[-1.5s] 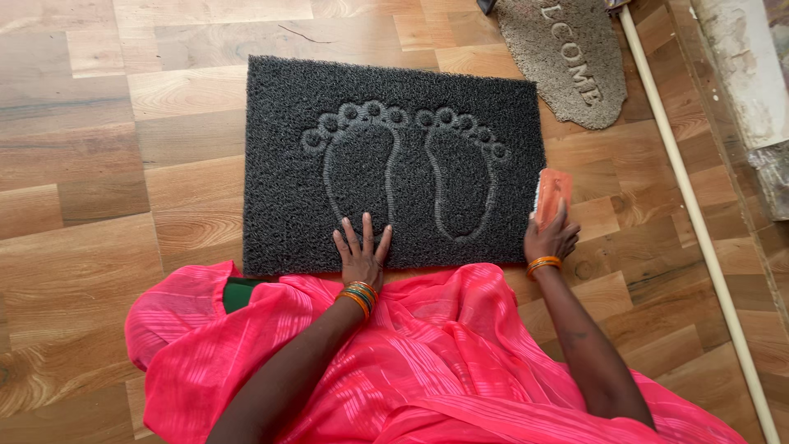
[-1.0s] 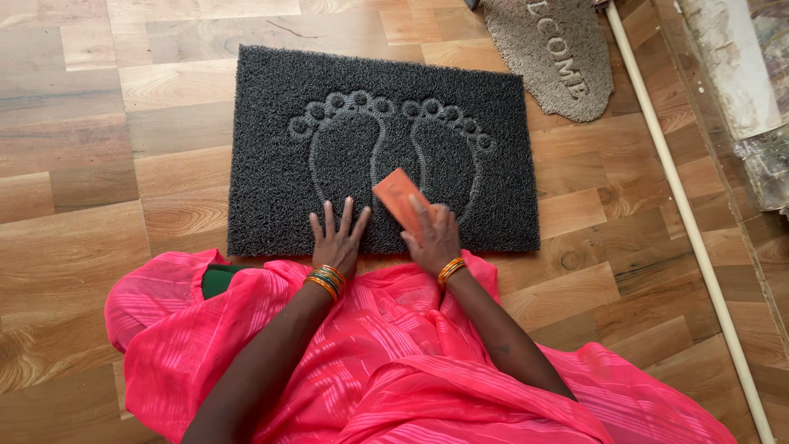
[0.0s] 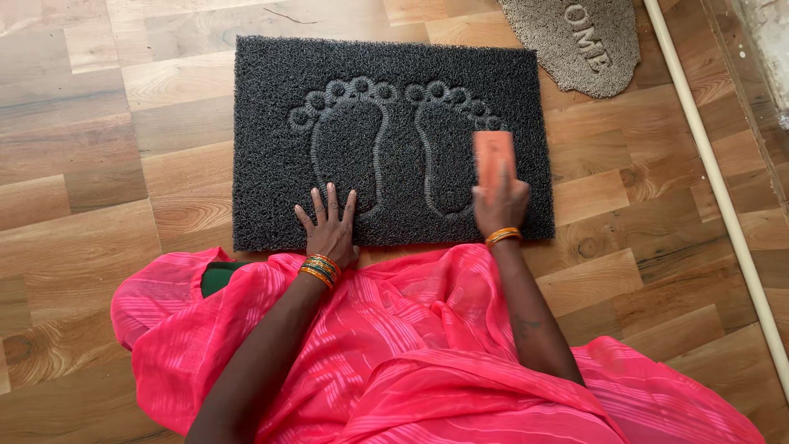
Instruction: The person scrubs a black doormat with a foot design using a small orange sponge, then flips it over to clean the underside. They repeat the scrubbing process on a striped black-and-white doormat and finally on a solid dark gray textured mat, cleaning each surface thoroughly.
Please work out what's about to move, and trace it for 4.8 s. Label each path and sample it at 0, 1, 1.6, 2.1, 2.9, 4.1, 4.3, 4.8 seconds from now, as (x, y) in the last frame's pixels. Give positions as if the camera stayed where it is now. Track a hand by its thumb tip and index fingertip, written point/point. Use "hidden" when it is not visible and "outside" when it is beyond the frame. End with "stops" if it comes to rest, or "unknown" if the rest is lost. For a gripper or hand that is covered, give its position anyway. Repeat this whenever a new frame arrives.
orange scrub brush: (494, 166) (461, 164) (473, 170) (318, 161) (297, 165) (347, 214) (247, 161) (276, 160)
left hand: (357, 248)/(351, 189) (355, 246)/(349, 186) (330, 203)/(318, 174) (322, 183)/(287, 153) (301, 196)/(298, 170) (347, 248)/(344, 199) (272, 183)/(223, 152) (295, 187)/(250, 162)
right hand: (478, 191)/(507, 158) (445, 195)/(476, 162) (449, 196)/(487, 169) (299, 227)/(322, 179) (412, 199)/(440, 168) stops

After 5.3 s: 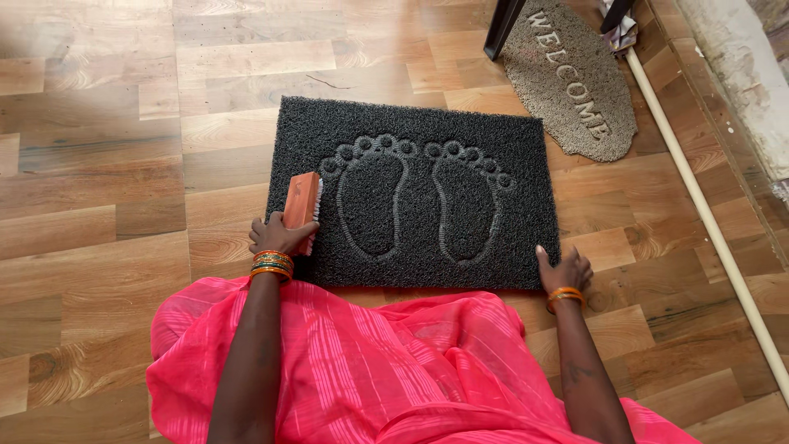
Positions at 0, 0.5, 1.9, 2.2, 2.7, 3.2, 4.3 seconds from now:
orange scrub brush: (302, 211) (295, 207) (445, 162) (441, 209) (450, 204) (422, 199) (477, 231)
black doormat with footprint design: (413, 192) (414, 192) (645, 216) stops
black-and-white striped doormat: hidden hidden (406, 194) (406, 194) (398, 192) (406, 199) (361, 209)
left hand: (317, 227)/(282, 215) (311, 226)/(276, 215) (462, 187)/(432, 172) (433, 215)/(408, 203) (292, 232)/(254, 228) (306, 236)/(282, 238) (247, 243)/(231, 247)
right hand: (536, 249)/(569, 243) (541, 236)/(567, 242) (588, 193)/(584, 188) (435, 240)/(457, 213) (438, 226)/(455, 221) (397, 224)/(442, 205) (479, 247)/(487, 245)

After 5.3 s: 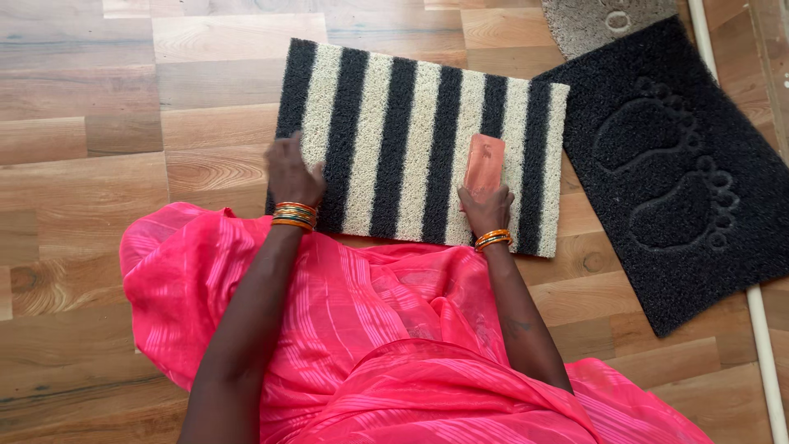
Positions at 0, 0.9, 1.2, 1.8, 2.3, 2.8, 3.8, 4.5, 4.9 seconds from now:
orange scrub brush: (483, 170) (349, 164) (286, 143) (268, 118) (343, 137) (382, 168) (470, 165) (350, 117) (561, 147)
left hand: (320, 165)/(297, 136) (354, 193)/(353, 151) (306, 165)/(280, 125) (294, 137)/(258, 101) (344, 166)/(342, 135) (389, 197)/(382, 154) (354, 173)/(331, 145) (349, 173)/(325, 146) (348, 173)/(324, 144)
right hand: (457, 193)/(497, 191) (422, 201)/(435, 170) (458, 202)/(485, 174) (457, 197)/(479, 171) (456, 198)/(478, 174) (455, 195)/(477, 175) (456, 186)/(477, 146) (350, 148)/(355, 108) (539, 156)/(578, 140)

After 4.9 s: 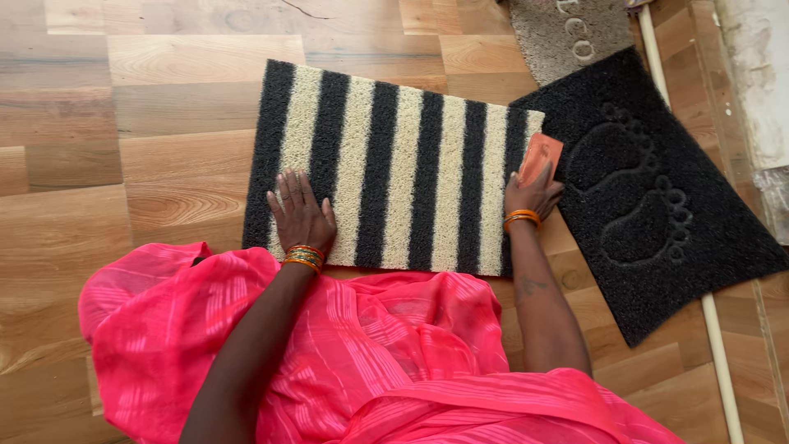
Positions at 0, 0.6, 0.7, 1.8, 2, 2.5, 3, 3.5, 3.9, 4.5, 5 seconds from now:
orange scrub brush: (538, 165) (424, 116) (501, 126) (534, 211) (460, 201) (529, 212) (452, 200) (430, 203) (518, 195) (473, 185) (384, 212)
left hand: (325, 200)/(297, 171) (326, 199)/(301, 170) (324, 198)/(299, 169) (385, 236)/(372, 191) (386, 232)/(371, 186) (385, 223)/(366, 180) (368, 259)/(363, 197) (353, 246)/(342, 188) (356, 246)/(340, 189) (353, 250)/(340, 187) (360, 250)/(340, 187)
right hand: (516, 174)/(554, 160) (418, 140)/(429, 104) (478, 144)/(508, 120) (507, 227)/(547, 201) (443, 228)/(460, 196) (504, 229)/(541, 198) (441, 231)/(454, 190) (418, 237)/(433, 193) (491, 212)/(523, 180) (457, 211)/(479, 175) (382, 254)/(387, 207)

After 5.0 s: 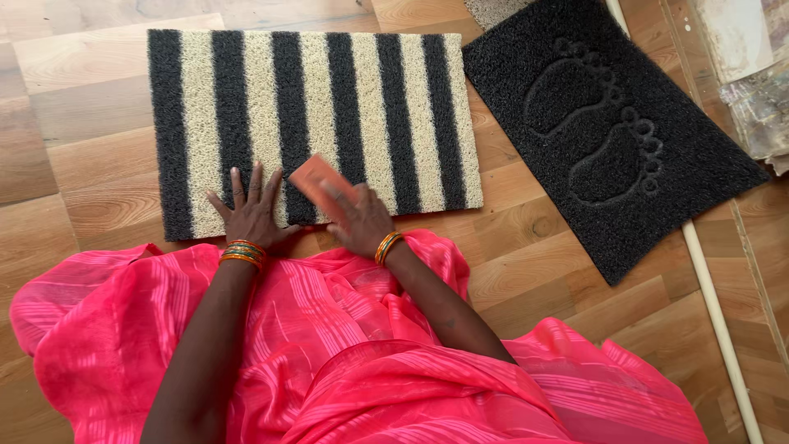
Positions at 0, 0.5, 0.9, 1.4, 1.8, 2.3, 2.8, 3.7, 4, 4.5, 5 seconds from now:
orange scrub brush: (325, 189) (472, 156) (338, 180) (418, 152) (420, 145) (312, 194) (456, 152) (362, 159) (344, 174) (326, 164) (176, 189)
left hand: (311, 230)/(278, 169) (310, 234)/(280, 173) (309, 233)/(278, 170) (308, 235)/(280, 170) (308, 234)/(278, 171) (308, 234)/(278, 173) (308, 235)/(280, 172) (326, 236)/(294, 172) (323, 215)/(291, 171) (347, 193)/(322, 146) (211, 205)/(162, 174)
right hand: (332, 231)/(326, 183) (448, 178)/(481, 148) (345, 218)/(343, 172) (401, 187)/(422, 148) (415, 178)/(431, 138) (337, 228)/(325, 185) (431, 181)/(468, 152) (358, 202)/(377, 161) (344, 214)/(364, 166) (377, 196)/(385, 162) (379, 200)/(390, 163)

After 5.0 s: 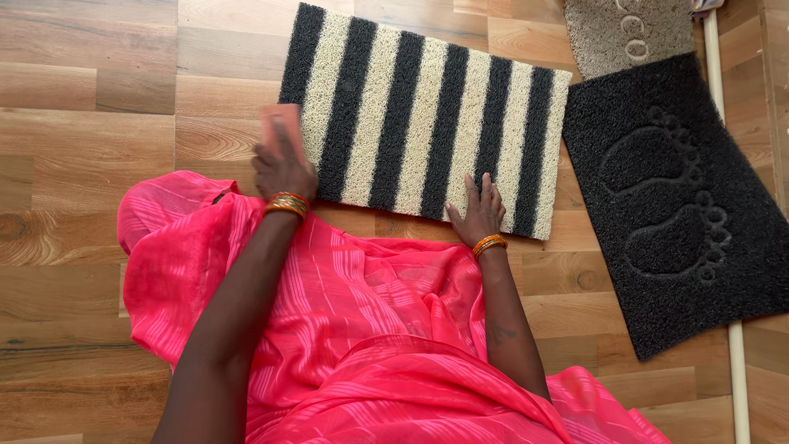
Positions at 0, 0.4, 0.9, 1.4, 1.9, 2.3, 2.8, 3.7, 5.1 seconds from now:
orange scrub brush: (284, 138) (390, 170) (384, 172) (284, 97) (374, 131) (371, 134) (299, 83) (341, 120) (299, 98)
left hand: (305, 162)/(278, 122) (379, 200)/(394, 161) (377, 200)/(389, 163) (305, 123)/(277, 80) (375, 141)/(377, 124) (373, 154)/(371, 120) (325, 110)/(292, 69) (352, 147)/(340, 100) (318, 126)/(292, 78)
right hand: (448, 205)/(469, 175) (450, 204)/(471, 175) (441, 207)/(468, 171) (441, 207)/(470, 171) (445, 208)/(473, 172) (442, 207)/(470, 172) (441, 206)/(470, 170) (437, 201)/(465, 168) (427, 201)/(475, 176)

